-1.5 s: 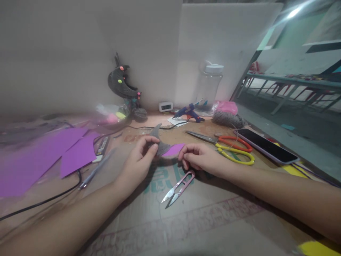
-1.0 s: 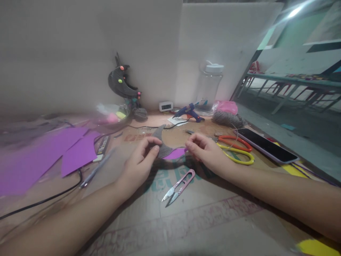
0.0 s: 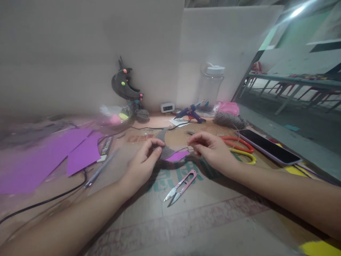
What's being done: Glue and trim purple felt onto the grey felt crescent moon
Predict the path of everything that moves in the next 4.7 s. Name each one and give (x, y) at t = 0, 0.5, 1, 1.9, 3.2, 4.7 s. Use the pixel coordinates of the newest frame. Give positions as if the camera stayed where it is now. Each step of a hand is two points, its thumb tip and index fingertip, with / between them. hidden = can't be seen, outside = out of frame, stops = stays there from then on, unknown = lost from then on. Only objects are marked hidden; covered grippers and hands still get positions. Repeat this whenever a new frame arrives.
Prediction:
left hand: (160, 148)/(162, 147) (160, 147)/(162, 147) (161, 148)/(162, 147) (161, 147)/(163, 147) (165, 151)/(167, 151) (162, 144)/(158, 136)
right hand: (191, 145)/(190, 144) (193, 143)/(190, 137) (194, 145)/(192, 141) (194, 144)/(189, 137) (182, 157)/(176, 151) (185, 145)/(188, 154)

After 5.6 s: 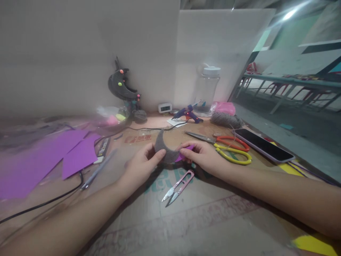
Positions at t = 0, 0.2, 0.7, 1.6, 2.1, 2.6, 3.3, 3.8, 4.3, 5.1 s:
grey crescent moon with purple tip: (167, 153) (168, 154) (168, 154) (168, 154) (164, 152) (159, 152) (161, 143) (161, 144) stops
blue hot glue gun: (186, 112) (186, 112) (186, 112) (186, 112) (186, 112) (186, 112) (186, 112) (187, 111) (195, 108) (197, 154)
left hand: (167, 149)/(167, 148) (167, 151)/(168, 150) (167, 151)/(168, 149) (166, 149)/(168, 148) (163, 146)/(162, 150) (169, 153)/(167, 144) (162, 143)/(155, 156) (161, 145)/(157, 158) (162, 145)/(158, 155) (158, 144)/(156, 137)
right hand: (178, 152)/(178, 152) (178, 153)/(179, 153) (179, 153)/(178, 155) (185, 140)/(187, 142) (178, 159)/(176, 156) (176, 165)/(176, 164) (197, 126)/(195, 121) (188, 120)/(190, 113) (192, 115)/(196, 117) (191, 161)/(193, 160)

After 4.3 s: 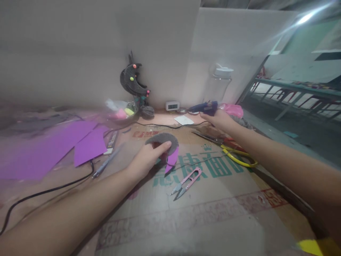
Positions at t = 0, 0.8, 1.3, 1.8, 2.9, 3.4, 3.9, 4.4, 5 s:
blue hot glue gun: (205, 108) (208, 153) (203, 156) (201, 158) (203, 156) (203, 153) (204, 150) (205, 149) (208, 146)
left hand: (172, 142)/(167, 151) (168, 141)/(166, 134) (168, 142)/(164, 137) (169, 142)/(165, 137) (170, 142)/(165, 139) (170, 142)/(166, 140) (171, 141)/(167, 141) (170, 142)/(167, 140) (168, 140)/(165, 140)
right hand: (201, 115)/(204, 118) (200, 160)/(201, 159) (195, 165)/(202, 164) (193, 166)/(200, 165) (194, 164)/(202, 164) (194, 159)/(205, 159) (195, 157)/(202, 155) (195, 155)/(204, 155) (199, 151)/(206, 152)

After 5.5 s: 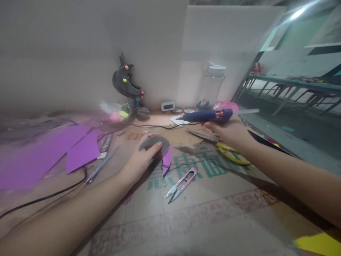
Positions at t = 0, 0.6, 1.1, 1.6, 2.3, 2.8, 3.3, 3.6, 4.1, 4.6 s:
grey crescent moon with purple tip: (163, 143) (161, 143) (161, 140) (164, 142) (167, 146) (168, 150) (170, 151) (168, 148) (171, 151) (171, 151)
blue hot glue gun: (208, 116) (192, 109) stops
left hand: (163, 142)/(160, 137) (162, 140)/(158, 134) (161, 139)/(156, 132) (162, 143)/(160, 134) (166, 148)/(165, 140) (170, 153)/(170, 144) (169, 153)/(169, 144) (169, 150)/(166, 141) (172, 154)/(169, 146) (172, 154)/(169, 146)
right hand: (201, 121)/(203, 121) (190, 114)/(193, 114) (181, 149)/(182, 148) (179, 164)/(179, 166) (182, 149)/(182, 152) (176, 157)/(173, 158) (184, 151)/(182, 154) (184, 152)/(183, 155) (183, 153)/(181, 155) (180, 160)/(179, 159)

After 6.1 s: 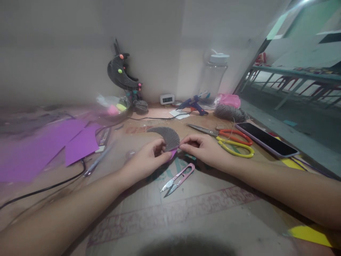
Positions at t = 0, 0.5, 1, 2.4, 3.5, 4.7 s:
grey crescent moon with purple tip: (170, 137) (170, 136) (171, 135) (171, 138) (173, 136) (170, 144)
left hand: (173, 153)/(167, 154) (174, 152)/(170, 153) (173, 149)/(169, 145) (173, 150)/(175, 148) (169, 143)/(164, 140) (166, 139)/(165, 147)

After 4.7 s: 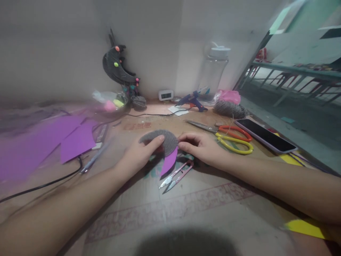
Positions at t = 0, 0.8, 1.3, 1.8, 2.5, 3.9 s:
pink thread snips: (177, 176) (171, 181) (176, 147) (175, 151) stops
left hand: (165, 136)/(164, 143) (162, 134)/(159, 145) (163, 135)/(160, 149) stops
right hand: (177, 143)/(175, 146) (178, 184)/(168, 177) (184, 152)/(171, 145) (179, 153)/(173, 148) stops

